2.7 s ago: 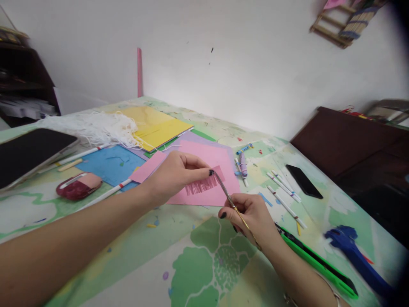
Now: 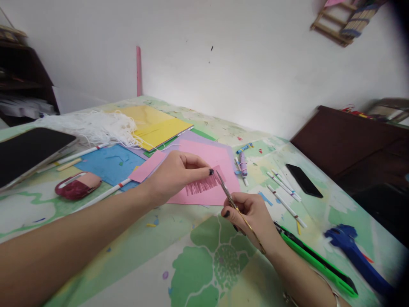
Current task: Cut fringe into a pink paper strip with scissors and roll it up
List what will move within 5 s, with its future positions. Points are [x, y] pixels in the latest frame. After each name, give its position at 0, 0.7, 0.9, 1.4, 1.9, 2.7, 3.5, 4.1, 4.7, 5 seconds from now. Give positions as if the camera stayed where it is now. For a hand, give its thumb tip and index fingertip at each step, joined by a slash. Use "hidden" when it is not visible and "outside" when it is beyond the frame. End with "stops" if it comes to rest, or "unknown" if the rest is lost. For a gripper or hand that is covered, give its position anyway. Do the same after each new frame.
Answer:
left hand: [214, 172]/[215, 175] [214, 171]/[215, 175] [214, 172]/[215, 175] [214, 172]/[215, 176] [213, 172]/[215, 175] [213, 172]/[215, 174] [213, 171]/[214, 174] [210, 170]/[206, 177] [213, 171]/[210, 176] [213, 172]/[211, 177]

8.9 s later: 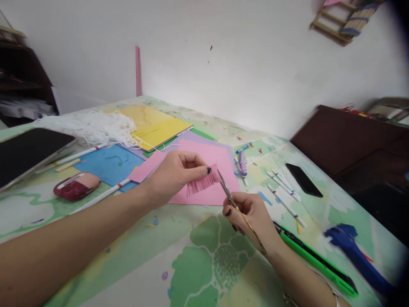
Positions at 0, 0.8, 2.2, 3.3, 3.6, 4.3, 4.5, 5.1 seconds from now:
pink fringed paper strip: [203, 181] [203, 183] [203, 182] [203, 181] [203, 181] [202, 177] [203, 178] [207, 203]
gold-handled scissors: [237, 208] [236, 208] [234, 207] [236, 208] [237, 207] [237, 206] [238, 203] [236, 197]
left hand: [211, 169]/[211, 174] [214, 171]/[212, 175] [213, 170]/[214, 174] [213, 169]/[210, 175] [210, 169]/[210, 175] [207, 166]/[205, 173] [210, 171]/[208, 177] [218, 197]/[213, 199]
right hand: [216, 210]/[229, 217] [217, 210]/[228, 218] [214, 210]/[226, 217] [216, 211]/[229, 218] [219, 206]/[229, 216] [218, 206]/[229, 215] [219, 201]/[231, 213] [222, 198]/[222, 199]

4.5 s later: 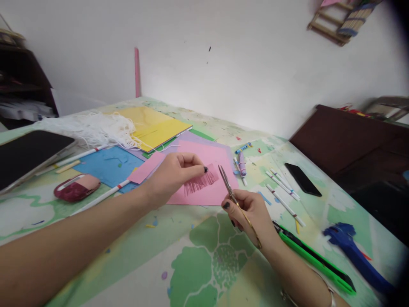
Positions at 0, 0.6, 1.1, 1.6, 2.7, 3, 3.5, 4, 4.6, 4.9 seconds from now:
pink fringed paper strip: [201, 179] [206, 203] [217, 191] [214, 191] [212, 203] [207, 201] [193, 195] [192, 187] [196, 195] [196, 197]
gold-handled scissors: [236, 203] [235, 197] [247, 190] [246, 192] [236, 199] [238, 200] [227, 219] [236, 213] [230, 220] [230, 220]
left hand: [209, 171]/[206, 177] [216, 198]/[212, 199] [208, 186]/[205, 182] [206, 183]/[204, 179] [221, 197]/[222, 197] [217, 194]/[216, 194] [206, 182]/[204, 183] [201, 173]/[197, 176] [208, 183]/[202, 185] [210, 184]/[204, 188]
right hand: [218, 201]/[229, 212] [221, 198]/[220, 199] [234, 188]/[235, 192] [234, 190]/[236, 197] [220, 199]/[220, 202] [223, 200]/[222, 206] [209, 223]/[219, 232] [218, 210]/[230, 226] [210, 219]/[228, 232] [209, 220]/[229, 233]

